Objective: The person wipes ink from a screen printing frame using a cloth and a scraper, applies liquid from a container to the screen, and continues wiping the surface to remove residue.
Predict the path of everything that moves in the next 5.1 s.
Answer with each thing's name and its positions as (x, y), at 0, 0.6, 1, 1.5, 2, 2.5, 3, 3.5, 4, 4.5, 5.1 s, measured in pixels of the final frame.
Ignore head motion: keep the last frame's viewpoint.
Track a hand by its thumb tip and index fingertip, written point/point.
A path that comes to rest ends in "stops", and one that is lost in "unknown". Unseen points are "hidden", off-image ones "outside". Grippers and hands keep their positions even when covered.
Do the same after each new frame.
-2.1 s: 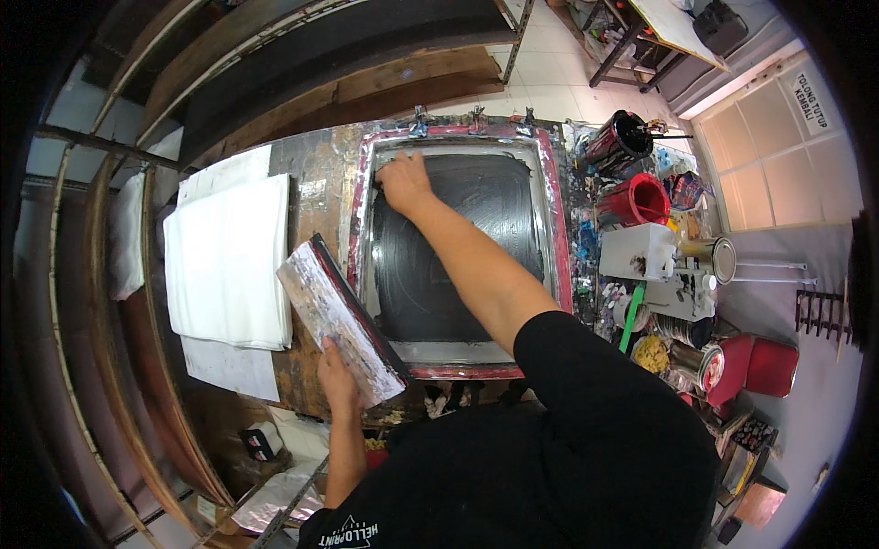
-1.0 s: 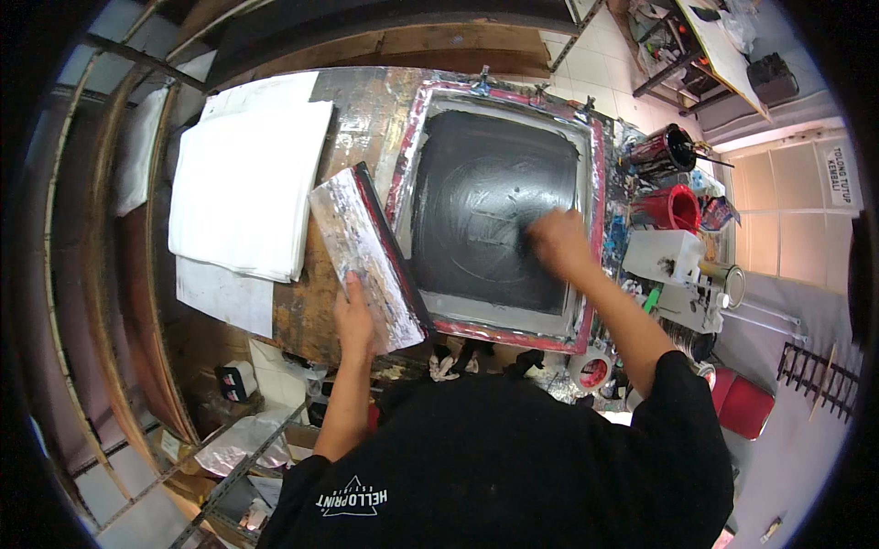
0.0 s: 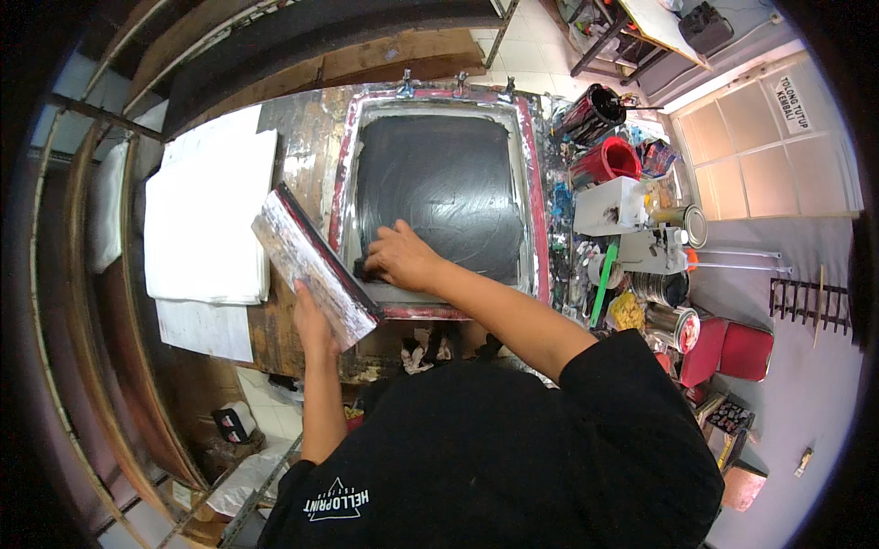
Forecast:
small black ink-soaked cloth: (365, 269) (479, 142) (483, 147) (469, 223) (519, 229) (513, 264) (496, 275) stops
green-handled spatula: (604, 280) (604, 280) (604, 280) (604, 280) (604, 280) (604, 280) (604, 280) (609, 259) (625, 310) (678, 345) (670, 356)
left hand: (296, 283)/(317, 276) (296, 288)/(317, 283) (301, 288)/(325, 284) (304, 285)/(323, 284) (300, 277)/(321, 275) (296, 270)/(315, 265) (294, 268)/(309, 261) stops
right hand: (389, 274)/(380, 271) (485, 151)/(479, 147) (490, 152)/(486, 149) (479, 243)/(467, 237) (524, 237)/(523, 226) (518, 273)/(522, 258) (575, 267)/(590, 260) (596, 280)/(609, 274) (607, 349)/(621, 341) (654, 367)/(670, 362) (598, 300)/(615, 288)

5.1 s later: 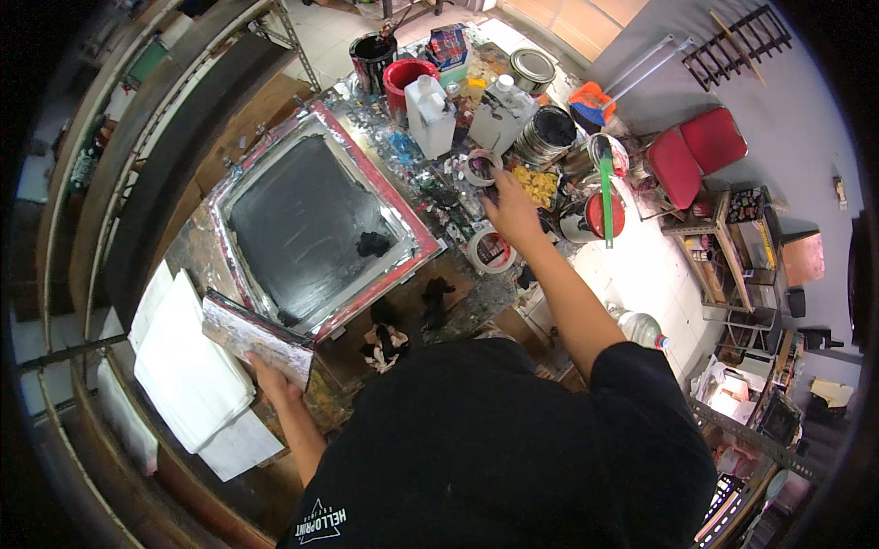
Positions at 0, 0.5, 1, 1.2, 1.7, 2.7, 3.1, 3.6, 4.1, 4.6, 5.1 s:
wooden squeegee with red blade: (258, 339) (260, 340) (268, 342) (264, 351) (260, 323) (297, 226) (310, 221) (328, 223) (323, 218) (321, 223) (307, 216)
small black ink-soaked cloth: (372, 244) (372, 244) (372, 244) (372, 244) (372, 244) (369, 235) (372, 236) (305, 141) (379, 247) (325, 185) (387, 217)
ink-stained tape roll with brown core: (479, 167) (424, 210) stops
left hand: (246, 353)/(260, 344) (250, 352)/(266, 343) (260, 353)/(278, 347) (255, 368)/(269, 358) (249, 344)/(258, 329) (283, 242)/(298, 247) (297, 230)/(314, 241) (315, 229)/(329, 245) (309, 225)/(324, 239) (304, 231)/(318, 247) (292, 226)/(309, 237)
right hand: (489, 196)/(496, 174) (449, 225)/(435, 220) (476, 224)/(473, 208) (441, 229)/(434, 214) (419, 242)/(412, 225) (371, 240)/(375, 227) (384, 246)/(377, 236) (314, 144)/(314, 138) (383, 242)/(380, 235) (331, 187)/(329, 181) (392, 218)/(390, 212)

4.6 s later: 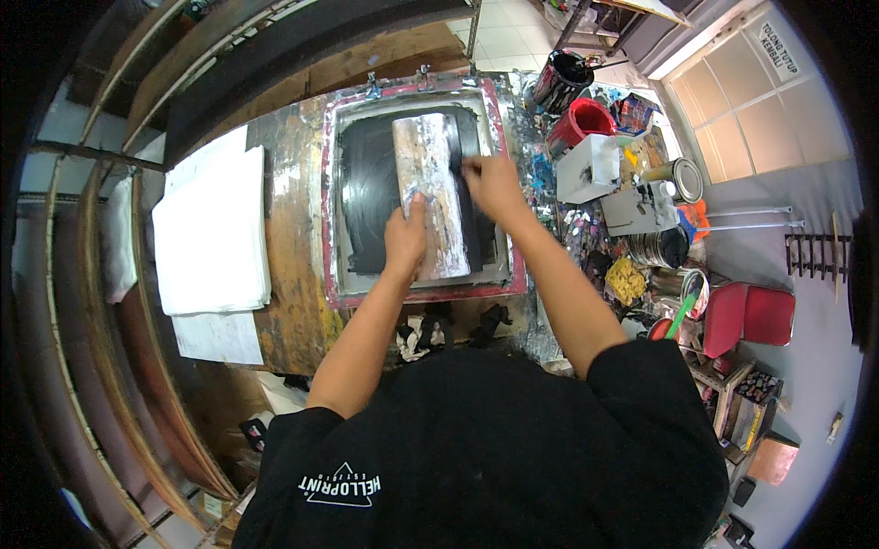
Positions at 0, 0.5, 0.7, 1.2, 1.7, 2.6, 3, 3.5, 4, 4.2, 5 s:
wooden squeegee with red blade: (434, 196) (423, 180) (425, 182) (430, 186) (438, 188) (440, 201) (441, 202) (443, 202) (444, 170) (439, 169) (427, 195)
small black ink-soaked cloth: (461, 166) (505, 236) (499, 241) (496, 242) (478, 196) (467, 100) (464, 115) (471, 214) (510, 226) (506, 233) (470, 137)
left hand: (418, 195)/(416, 213) (406, 182)/(410, 198) (409, 182)/(410, 199) (414, 185)/(420, 200) (417, 189)/(423, 205) (421, 202)/(421, 218) (421, 203)/(426, 220) (424, 201)/(428, 217) (415, 172)/(438, 181) (411, 172)/(435, 182) (413, 200)/(411, 212)
right hand: (466, 171)/(466, 164) (510, 240)/(509, 231) (492, 236)/(493, 225) (494, 247)/(500, 233) (485, 209)/(496, 199) (474, 103)/(477, 99) (472, 128)/(477, 113) (484, 227)/(482, 211) (516, 239)/(512, 231) (509, 243)/(501, 245) (471, 140)/(458, 143)

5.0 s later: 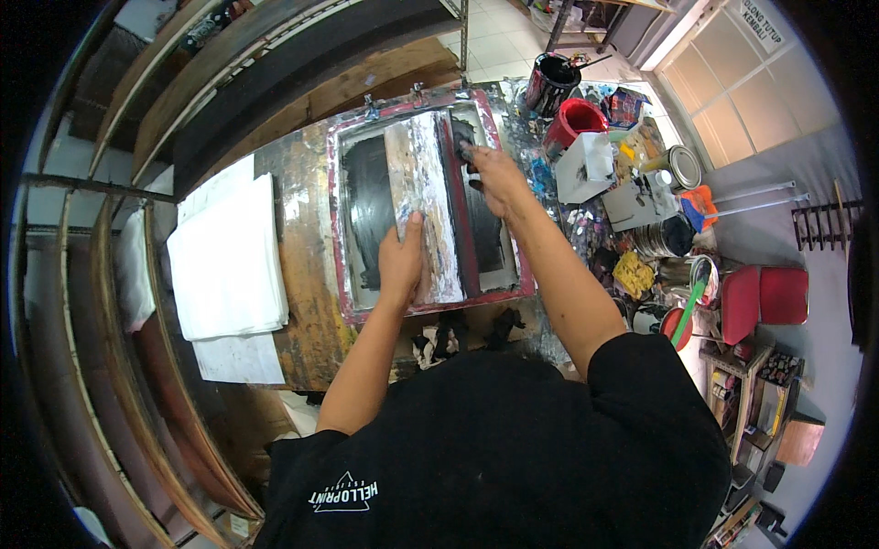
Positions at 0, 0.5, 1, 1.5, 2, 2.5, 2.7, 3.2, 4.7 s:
wooden squeegee with red blade: (430, 209) (331, 284) (323, 299) (318, 304) (315, 288) (306, 291) (313, 293) (316, 294) (318, 288)
small black ink-soaked cloth: (466, 148) (468, 216) (479, 255) (451, 169) (435, 143) (413, 143) (384, 281) (378, 232) (449, 145)
left hand: (416, 214)/(417, 226) (314, 297)/(332, 298) (305, 315)/(327, 309) (302, 320)/(324, 315) (299, 305)/(321, 298) (291, 309)/(313, 301) (296, 310)/(320, 302) (301, 310)/(324, 303) (304, 304)/(329, 297)
right hand: (467, 152)/(456, 155) (476, 224)/(480, 213) (493, 257)/(482, 247) (470, 176)/(461, 174) (451, 153)/(445, 152) (425, 149)/(422, 150) (411, 254)/(400, 256) (389, 223)/(379, 225) (457, 153)/(454, 152)

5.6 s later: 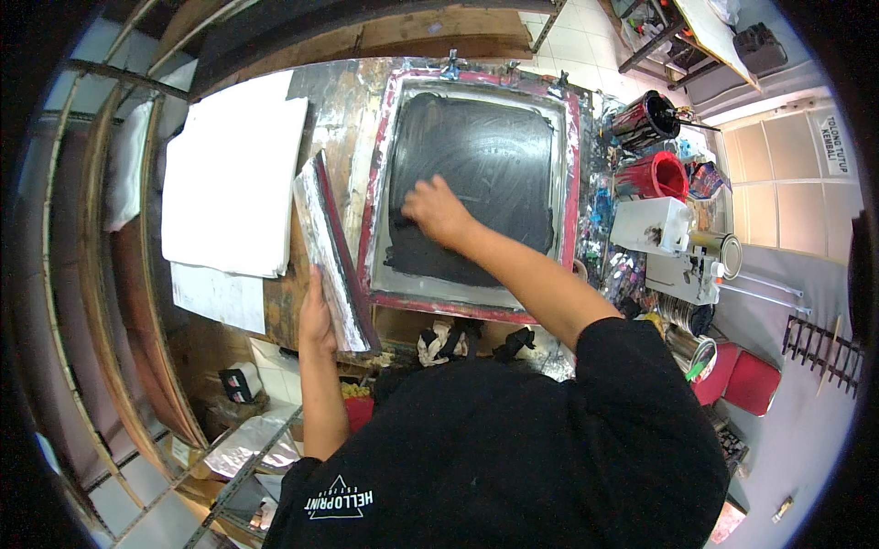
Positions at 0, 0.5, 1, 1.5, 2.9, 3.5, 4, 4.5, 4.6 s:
wooden squeegee with red blade: (334, 255) (337, 247) (343, 247) (346, 242) (342, 240) (398, 227) (432, 253) (338, 264) (277, 294)
small black ink-soaked cloth: (402, 217) (422, 240) (518, 212) (523, 152) (452, 254) (615, 319) (622, 383) (584, 356) (525, 338)
left hand: (313, 265)/(344, 259) (317, 262)/(347, 259) (321, 260)/(350, 257) (323, 254)/(350, 252) (320, 250)/(350, 242) (376, 237)/(399, 234) (407, 257)/(430, 260) (307, 286)/(342, 275) (254, 316)/(286, 299)
right hand: (426, 212)/(421, 212) (443, 249)/(430, 238) (537, 222)/(529, 215) (534, 170)/(531, 166) (464, 262)/(463, 263) (606, 346)/(612, 333) (624, 386)/(629, 382) (584, 368)/(589, 361) (530, 349)/(533, 339)

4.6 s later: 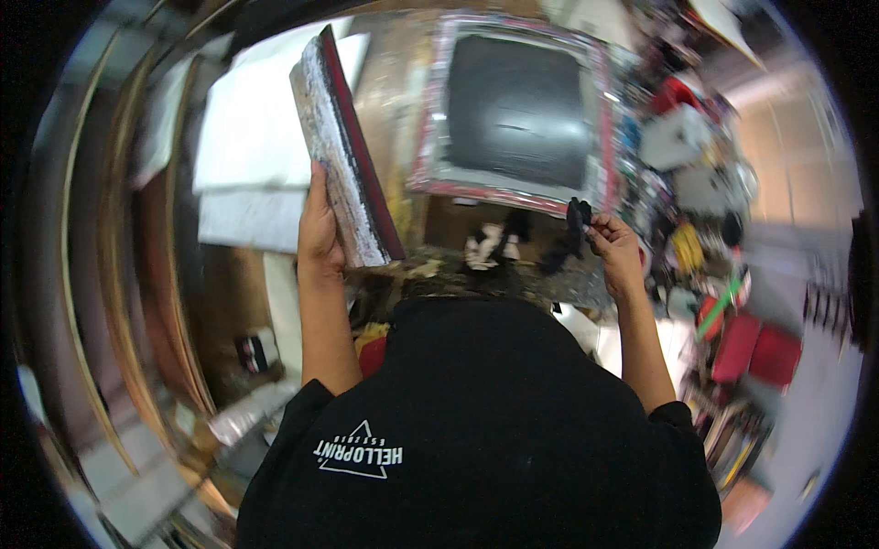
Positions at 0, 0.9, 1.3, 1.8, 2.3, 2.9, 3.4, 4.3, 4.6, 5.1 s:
wooden squeegee with red blade: (345, 148) (242, 310) (333, 181) (495, 153) (603, 194) (643, 201) (660, 194) (681, 167) (684, 162) (662, 90)
white rag with black stains: (492, 246) (492, 246) (488, 246) (555, 237) (707, 188) (729, 170) (686, 239) (775, 198) (741, 188) (671, 268)
left hand: (316, 167)/(351, 159) (231, 333)/(248, 315) (306, 207)/(328, 195) (475, 161)/(463, 162) (582, 191)/(564, 191) (629, 199)/(614, 195) (653, 183)/(635, 186) (670, 165)/(649, 155) (674, 155)/(657, 151) (649, 81)/(642, 102)
right hand: (584, 231)/(586, 223) (413, 230)/(405, 219) (500, 254)/(499, 230) (576, 241)/(578, 230) (718, 208)/(724, 197) (724, 191)/(733, 172) (666, 269)/(677, 252) (786, 187)/(790, 180) (733, 197)/(742, 191) (686, 266)/(693, 259)

